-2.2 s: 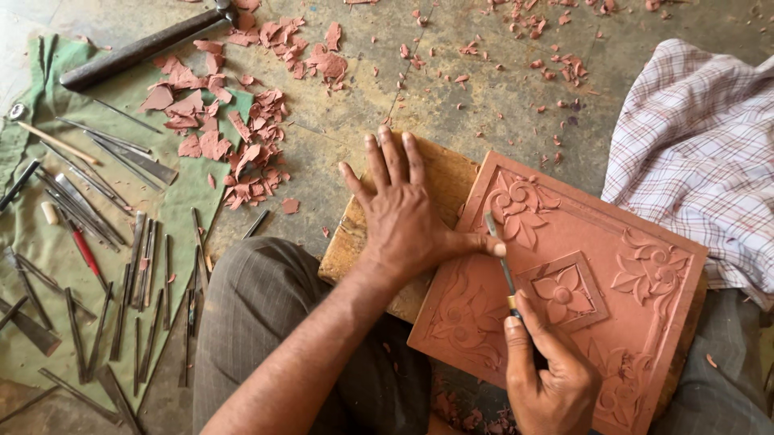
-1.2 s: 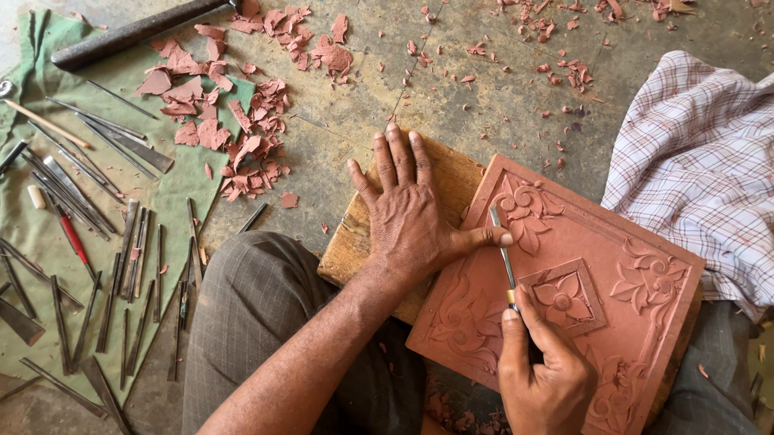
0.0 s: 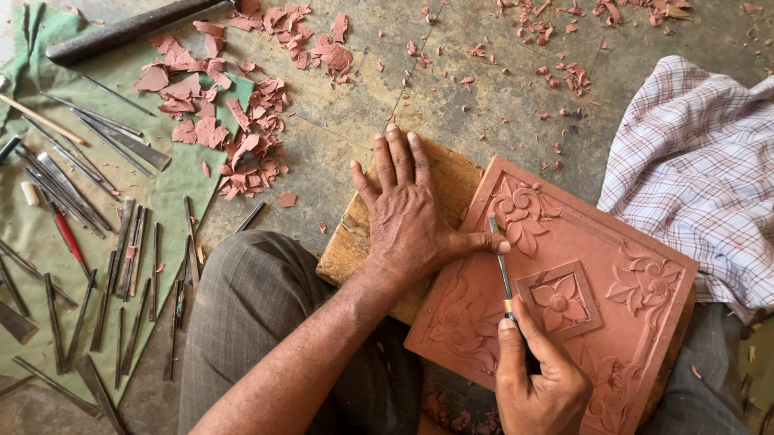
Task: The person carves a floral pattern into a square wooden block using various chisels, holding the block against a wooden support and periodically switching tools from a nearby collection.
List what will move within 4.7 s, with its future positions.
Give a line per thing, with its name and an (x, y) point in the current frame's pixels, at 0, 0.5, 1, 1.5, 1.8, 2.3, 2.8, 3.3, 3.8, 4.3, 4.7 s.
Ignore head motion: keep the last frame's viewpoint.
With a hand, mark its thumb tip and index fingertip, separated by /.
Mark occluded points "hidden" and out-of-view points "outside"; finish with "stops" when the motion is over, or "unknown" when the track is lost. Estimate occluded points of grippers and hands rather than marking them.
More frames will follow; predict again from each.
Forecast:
chisel with dark handle and brass ferrule: (508, 303) (506, 292) (505, 301) (505, 293) (509, 300) (507, 292) (512, 297) (509, 284) (512, 306) (506, 295) (509, 299)
left hand: (505, 256)/(406, 138) (506, 245)/(402, 134) (507, 251)/(403, 135) (509, 244)/(402, 135) (509, 249)/(405, 134) (510, 240)/(402, 134) (513, 247)/(405, 136) (512, 236)/(398, 135) (512, 252)/(407, 136) (508, 243)/(405, 138) (511, 246)/(406, 138)
right hand: (507, 325)/(514, 303) (506, 311)/(520, 288) (503, 317)/(515, 292) (504, 309)/(518, 284) (506, 316)/(521, 290) (506, 307)/(519, 284) (510, 317)/(523, 291) (507, 304)/(519, 281) (511, 326)/(524, 300) (504, 309)/(517, 284) (507, 316)/(519, 290)

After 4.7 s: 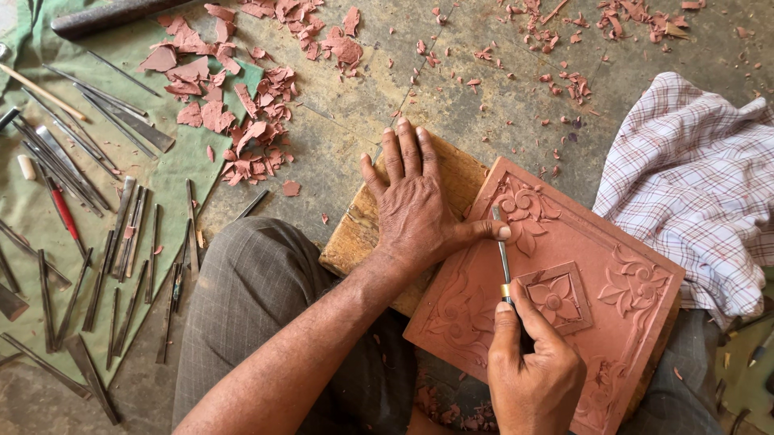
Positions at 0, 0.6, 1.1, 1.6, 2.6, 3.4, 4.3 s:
chisel with dark handle and brass ferrule: (507, 290) (503, 286) (501, 287) (501, 284) (511, 292) (497, 280) (499, 275)
right hand: (504, 306)/(516, 282) (501, 300)/(513, 281) (498, 302)/(512, 285) (498, 298)/(512, 277) (511, 313)/(521, 291) (494, 292)/(508, 272) (497, 291)/(511, 269)

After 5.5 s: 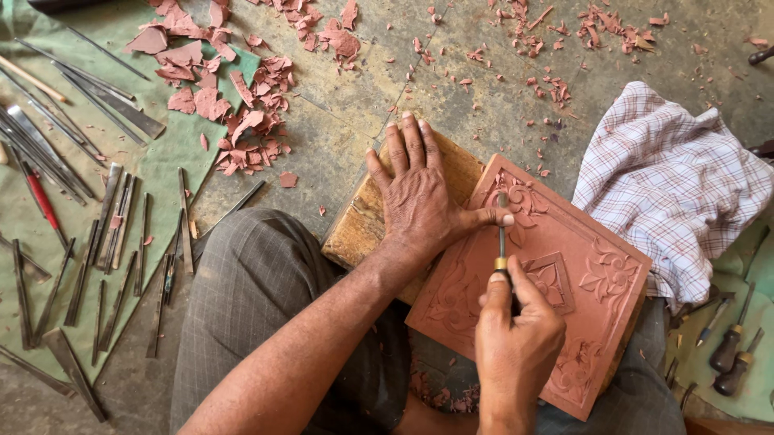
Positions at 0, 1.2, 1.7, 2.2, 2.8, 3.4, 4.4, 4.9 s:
chisel with dark handle and brass ferrule: (502, 263) (533, 260) (648, 328) (610, 338) (568, 382) (364, 432) (377, 424) (450, 392)
left hand: (512, 227)/(416, 124) (507, 225)/(417, 122) (428, 184)/(353, 126) (423, 172)/(372, 154) (417, 363)/(413, 355) (314, 348)/(319, 359) (319, 317)/(325, 351) (449, 341)/(377, 221)
right hand: (499, 275)/(509, 257) (529, 282)/(541, 260) (634, 343)/(627, 346) (605, 347)/(593, 344) (558, 391)/(553, 379) outside/(370, 404) outside/(381, 404) (443, 418)/(455, 384)

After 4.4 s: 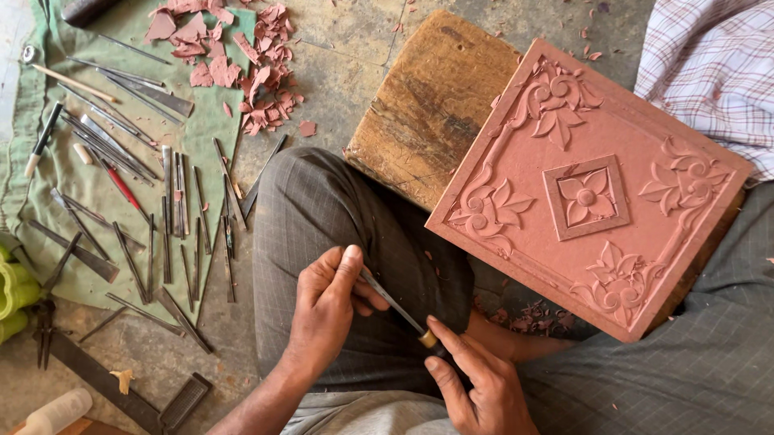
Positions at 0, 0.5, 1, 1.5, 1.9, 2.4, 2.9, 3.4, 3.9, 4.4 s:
chisel with dark handle and brass ferrule: (427, 338) (507, 307) (502, 304) (499, 302) (498, 303) (497, 302) (497, 302) (500, 300) (542, 286) (609, 195)
left hand: (355, 250)/(368, 279) (494, 257)/(396, 148) (491, 251)/(396, 149) (489, 248)/(394, 150) (488, 246)/(394, 148) (489, 244)/(395, 147) (489, 241)/(393, 146) (490, 241)/(395, 145) (486, 228)/(389, 146) (576, 151)/(450, 51)
right hand: (433, 359)/(433, 321) (502, 331)/(511, 298) (499, 326)/(506, 295) (496, 324)/(504, 293) (493, 323)/(502, 292) (495, 323)/(505, 293) (497, 321)/(505, 291) (496, 321)/(503, 289) (544, 313)/(557, 285) (611, 215)/(626, 187)

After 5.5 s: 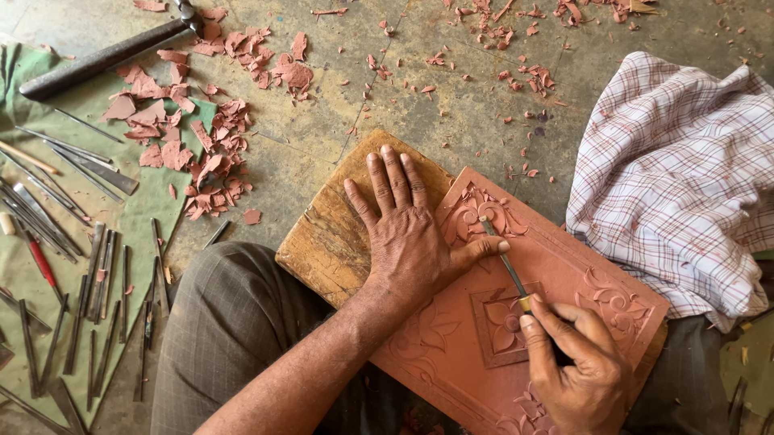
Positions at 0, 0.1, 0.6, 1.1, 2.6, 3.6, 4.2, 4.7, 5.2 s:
chisel with dark handle and brass ferrule: (527, 302) (526, 302) (531, 296) (525, 303) (514, 307) (513, 306) (506, 297) (502, 293) (527, 308)
left hand: (504, 252)/(399, 157) (503, 250)/(399, 156) (500, 252)/(398, 155) (503, 253)/(396, 155) (501, 256)/(402, 150) (490, 211)/(404, 139) (499, 244)/(402, 144) (497, 238)/(402, 143) (462, 180)/(403, 125)
right hand: (528, 318)/(534, 295) (524, 317)/(532, 297) (531, 311)/(545, 291) (529, 318)/(536, 297) (512, 320)/(527, 299) (513, 320)/(528, 298) (505, 311)/(517, 294) (497, 307)/(512, 286) (521, 324)/(538, 301)

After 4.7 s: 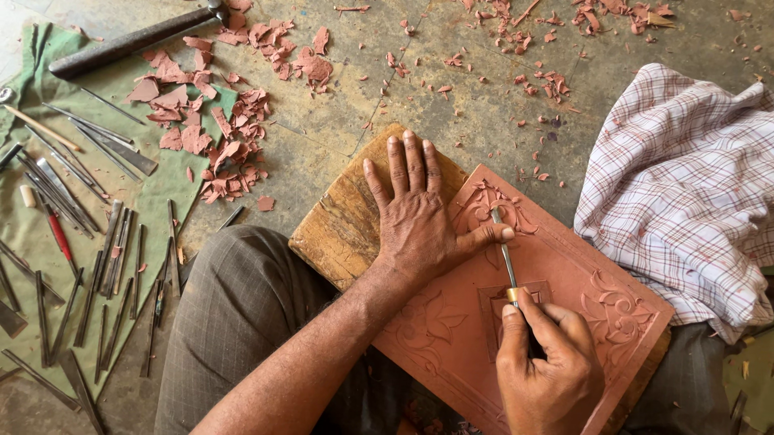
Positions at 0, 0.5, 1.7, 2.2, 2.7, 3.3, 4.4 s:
chisel with dark handle and brass ferrule: (513, 294) (538, 308) (535, 297) (514, 302) (514, 300) (530, 278) (518, 302)
left hand: (509, 239)/(420, 142) (476, 183)/(423, 124) (509, 218)/(428, 137) (516, 258)/(443, 141) (515, 254)/(444, 145) (516, 244)/(439, 140) (517, 258)/(447, 146)
right hand: (507, 307)/(523, 287) (531, 324)/(548, 302) (530, 312)/(547, 291) (509, 317)/(522, 297) (507, 315)/(521, 293) (519, 300)/(534, 279) (511, 318)/(527, 297)

